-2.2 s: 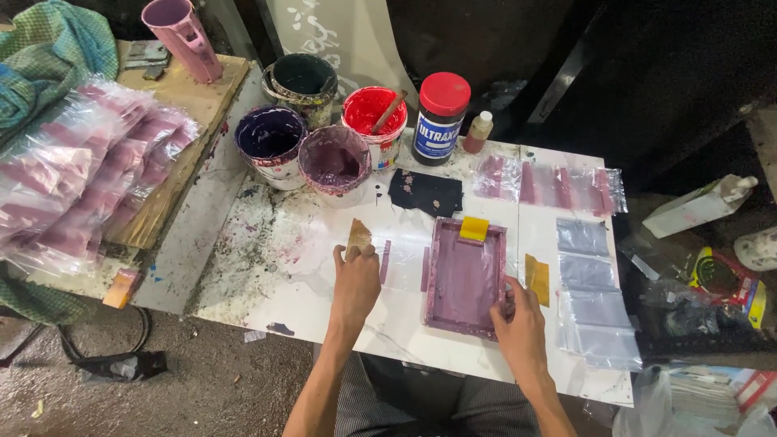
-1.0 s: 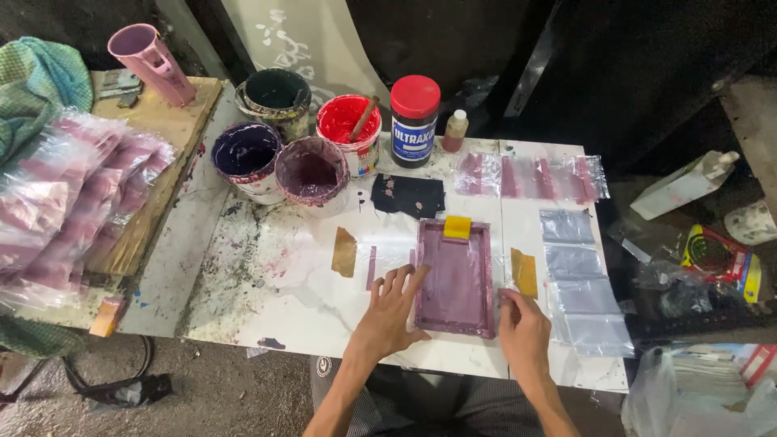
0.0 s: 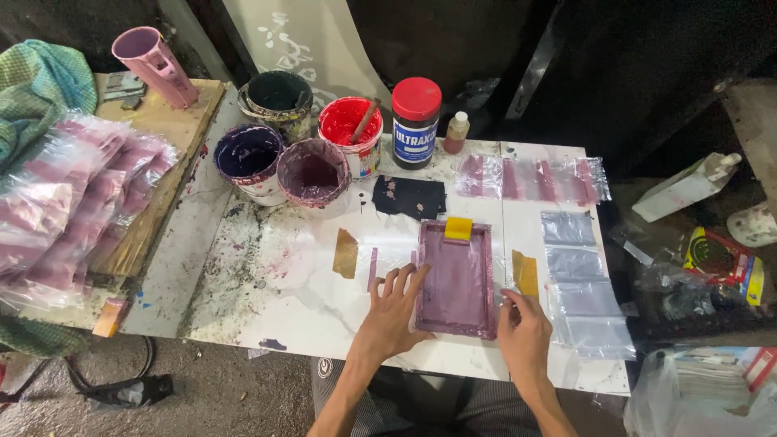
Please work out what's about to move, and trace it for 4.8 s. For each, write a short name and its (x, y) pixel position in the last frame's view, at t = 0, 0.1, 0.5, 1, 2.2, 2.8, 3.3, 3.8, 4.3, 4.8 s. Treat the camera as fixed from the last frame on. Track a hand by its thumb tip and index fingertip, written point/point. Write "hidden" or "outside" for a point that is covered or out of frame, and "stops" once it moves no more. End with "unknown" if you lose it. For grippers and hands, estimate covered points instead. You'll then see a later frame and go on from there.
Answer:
small yellow squeegee: (458, 229) (458, 229) (458, 228) (456, 274) (456, 243) (443, 306) (467, 318) (460, 246) (457, 245) (453, 277)
left hand: (436, 336)/(428, 267) (440, 337)/(425, 269) (438, 332)/(423, 280) stops
right hand: (507, 304)/(501, 292) (508, 292)/(507, 276) (463, 227)/(458, 211) (461, 292)/(456, 279) (465, 247)/(458, 247) (452, 310)/(441, 312) (485, 307)/(476, 321) (466, 252)/(460, 252) (463, 250)/(459, 250) (459, 290)/(449, 283)

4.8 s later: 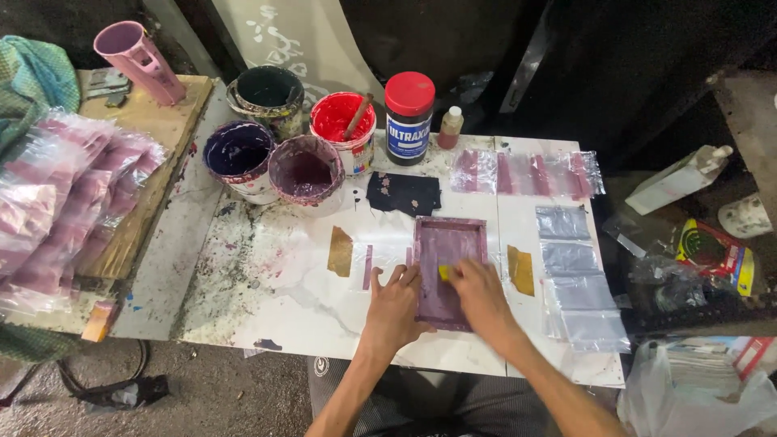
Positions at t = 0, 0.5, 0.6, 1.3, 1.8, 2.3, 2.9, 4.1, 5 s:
small yellow squeegee: (449, 273) (455, 233) (456, 232) (459, 244) (453, 247) (451, 272) (448, 229) (449, 265) (449, 309)
right hand: (456, 286)/(446, 279) (467, 240)/(457, 237) (468, 235)/(460, 236) (467, 253)/(461, 251) (466, 258)/(455, 253) (465, 294)/(453, 277) (456, 230)/(449, 233) (453, 289)/(445, 277) (473, 320)/(450, 306)

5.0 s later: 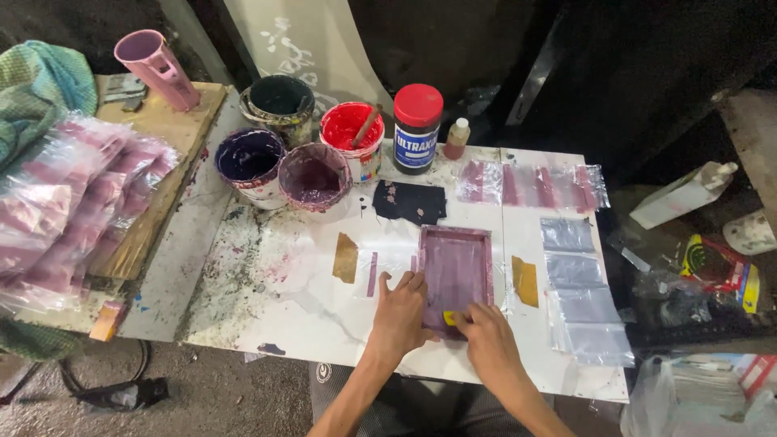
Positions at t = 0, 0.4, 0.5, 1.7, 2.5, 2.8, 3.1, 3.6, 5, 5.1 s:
small yellow squeegee: (453, 318) (464, 258) (462, 250) (465, 262) (463, 232) stops
left hand: (440, 338)/(422, 290) (438, 339)/(423, 290) (435, 343)/(424, 293) (433, 343)/(425, 294) (436, 341)/(426, 294) (399, 299)/(412, 280) (387, 295)/(395, 290) (391, 295)/(398, 296) stops
right hand: (477, 330)/(454, 315) (481, 268)/(464, 264) (472, 252)/(463, 254) (473, 268)/(463, 266) (463, 233)/(458, 229) (503, 252)/(497, 237) (492, 303)/(499, 279) (483, 313)/(495, 287) stops

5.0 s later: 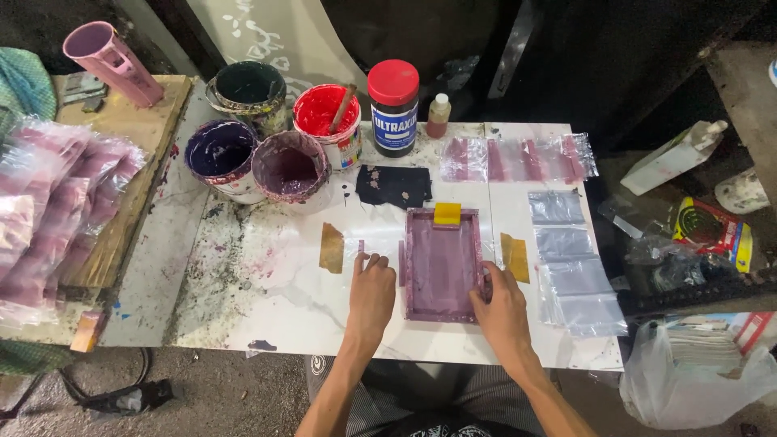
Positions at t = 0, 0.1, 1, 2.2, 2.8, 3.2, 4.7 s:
purple-stained screen printing frame: (442, 266) (442, 265) (489, 256) (485, 267) stops
right hand: (473, 291)/(483, 263) (474, 291)/(484, 263) (523, 283)/(531, 257) (523, 295)/(528, 268) stops

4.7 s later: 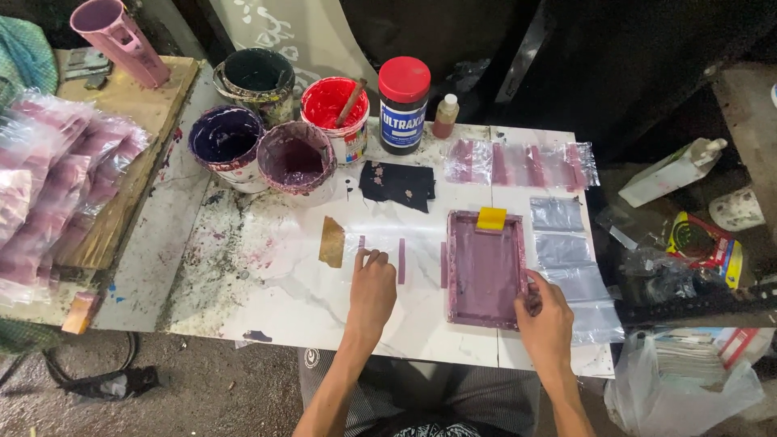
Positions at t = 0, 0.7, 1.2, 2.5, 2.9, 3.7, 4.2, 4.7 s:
small yellow squeegee: (490, 220) (490, 220) (489, 223) (490, 303) (495, 236) (489, 235) (478, 293) (487, 248)
left hand: (375, 277)/(387, 286) (475, 317)/(459, 279) (472, 327)/(459, 283) (468, 328)/(457, 289) stops
right hand: (521, 298)/(527, 271) (516, 240)/(509, 223) (494, 225)/(489, 217) (506, 316)/(489, 309) (507, 242)/(495, 241) (507, 245)/(483, 232) (499, 307)/(475, 296) (491, 254)/(485, 257)

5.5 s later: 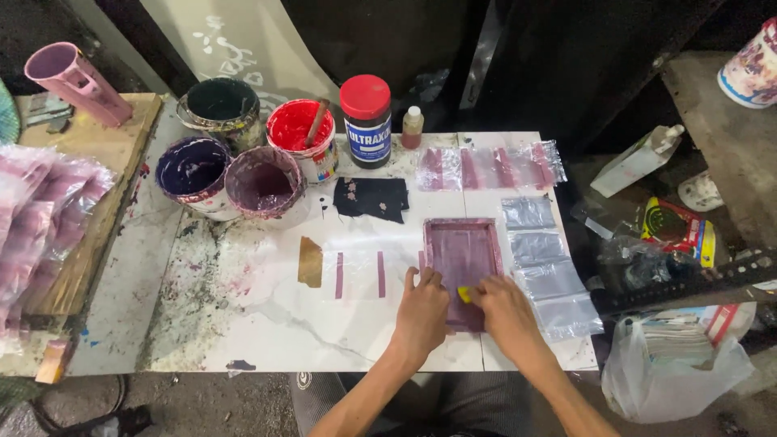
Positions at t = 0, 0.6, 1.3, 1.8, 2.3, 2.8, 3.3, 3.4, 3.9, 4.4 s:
small yellow squeegee: (467, 294) (464, 240) (474, 268) (452, 266) (462, 305) (459, 259) (457, 234) (458, 244) (464, 315) (449, 243)
left hand: (451, 336)/(438, 298) (452, 335)/(437, 299) (451, 334)/(437, 298) (451, 333)/(439, 297) (453, 332)/(435, 302) (452, 336)/(438, 298) (452, 334)/(437, 299) (452, 334)/(438, 298) (443, 319)/(439, 300) (451, 334)/(439, 298)
right hand: (482, 303)/(469, 304) (476, 241)/(464, 242) (491, 273)/(477, 279) (465, 271)/(452, 274) (485, 310)/(461, 308) (461, 267)/(460, 274) (462, 237)/(456, 243) (467, 248)/(459, 253) (491, 321)/(465, 311) (457, 244)/(452, 249)

